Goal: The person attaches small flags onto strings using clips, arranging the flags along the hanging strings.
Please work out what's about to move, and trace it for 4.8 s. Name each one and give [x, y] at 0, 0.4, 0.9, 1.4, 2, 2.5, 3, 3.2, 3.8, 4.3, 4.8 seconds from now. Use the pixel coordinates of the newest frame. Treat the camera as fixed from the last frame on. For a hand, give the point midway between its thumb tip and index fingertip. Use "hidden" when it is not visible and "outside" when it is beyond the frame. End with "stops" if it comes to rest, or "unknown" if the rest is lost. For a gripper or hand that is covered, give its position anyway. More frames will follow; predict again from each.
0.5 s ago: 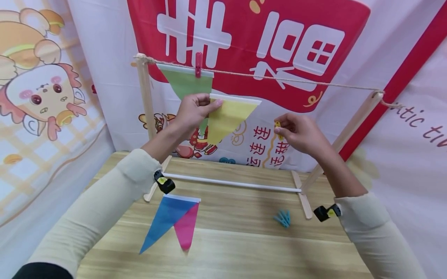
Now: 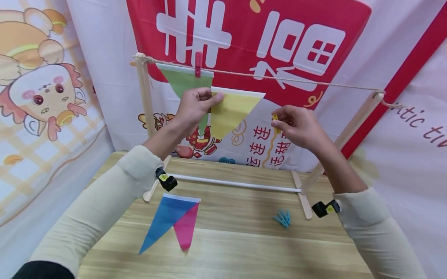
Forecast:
yellow triangular flag: [231, 109] [232, 104] [231, 99] [232, 97] stops
yellow clothespin: [276, 123] [275, 117] [272, 109] [267, 99] [260, 80] [256, 62] [247, 59] [243, 60] [238, 66] [238, 70] [238, 70]
left hand: [219, 94] [219, 90] [219, 85] [220, 83] [221, 81] [222, 83] [222, 81] stops
right hand: [267, 120] [266, 115] [262, 106] [256, 94] [251, 73] [251, 52] [244, 47] [240, 48] [234, 52] [233, 57] [233, 60]

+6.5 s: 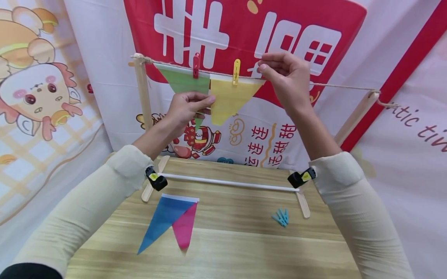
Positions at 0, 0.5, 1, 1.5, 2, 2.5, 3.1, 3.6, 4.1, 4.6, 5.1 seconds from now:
left hand: [210, 98] [207, 103] [205, 109] [204, 114] [205, 119] [204, 129] [202, 140] [201, 145] [199, 152] [197, 160] [193, 167]
right hand: [257, 60] [259, 67] [258, 76] [258, 91] [260, 105] [261, 120] [263, 132] [264, 139] [267, 150] [267, 161] [269, 171]

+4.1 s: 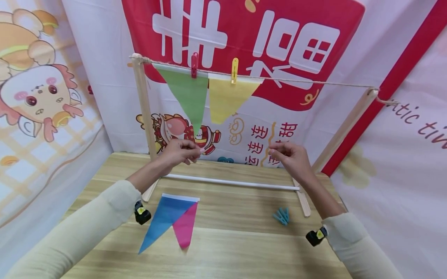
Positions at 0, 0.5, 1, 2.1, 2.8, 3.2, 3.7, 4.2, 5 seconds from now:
left hand: [198, 151] [197, 159] [193, 167] [187, 179] [183, 188] [178, 194] [176, 197] [176, 196] [177, 191]
right hand: [266, 149] [267, 160] [269, 170] [276, 194] [282, 203] [281, 208] stops

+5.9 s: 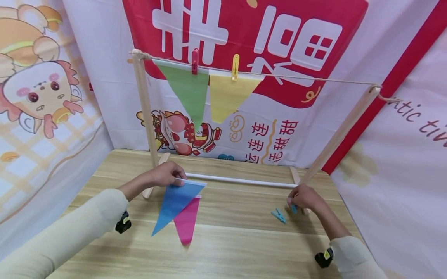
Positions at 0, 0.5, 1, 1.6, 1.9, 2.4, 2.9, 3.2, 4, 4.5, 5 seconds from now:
blue triangular flag: [177, 201] [183, 198] [192, 193] [198, 183] [201, 172] [206, 162] [211, 158] [214, 156] [220, 138] [224, 129] [231, 125]
teal clothespin: [294, 209] [293, 202] [291, 194] [288, 188] [287, 182] [286, 173] [287, 163] [287, 158] [288, 143] [289, 132] [288, 123]
left hand: [182, 183] [188, 183] [194, 178] [199, 171] [202, 163] [207, 153] [210, 148] [213, 144] [217, 124] [221, 114] [227, 111]
right hand: [285, 200] [285, 194] [282, 188] [280, 182] [279, 177] [278, 167] [277, 157] [277, 152] [277, 138] [280, 125] [279, 115]

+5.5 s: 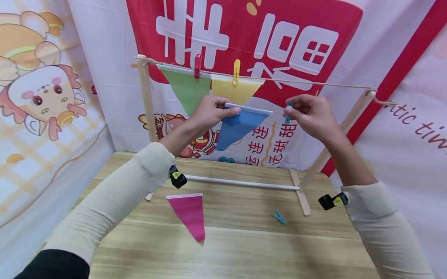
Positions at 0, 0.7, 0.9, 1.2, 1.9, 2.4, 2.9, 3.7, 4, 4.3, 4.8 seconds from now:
blue triangular flag: [240, 122] [249, 118] [252, 117] [258, 116] [269, 112] [276, 106] [280, 103] stops
teal clothespin: [288, 115] [289, 103] [289, 99] [288, 92] [291, 78] [291, 71] [290, 70] [289, 77] stops
left hand: [236, 109] [246, 102] [249, 103] [252, 100] [261, 97] [265, 92] [268, 88] stops
right hand: [280, 106] [281, 93] [282, 88] [282, 78] [286, 65] [288, 58] [288, 55] [284, 61] [283, 62] stops

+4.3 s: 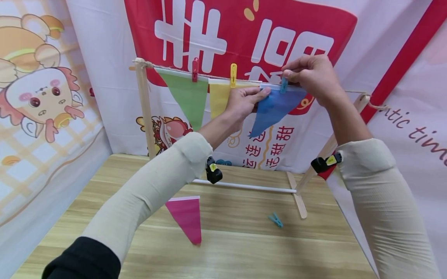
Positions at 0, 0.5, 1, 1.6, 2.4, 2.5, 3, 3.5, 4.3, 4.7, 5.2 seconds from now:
left hand: [265, 89] [263, 90] [258, 98] [248, 109] [235, 118] [233, 120] [226, 127] [221, 132] [213, 143] [210, 147] [208, 149]
right hand: [279, 68] [278, 69] [284, 68] [296, 68] [293, 86] [292, 89] [285, 107] [282, 118] [273, 138] [271, 147] [269, 152]

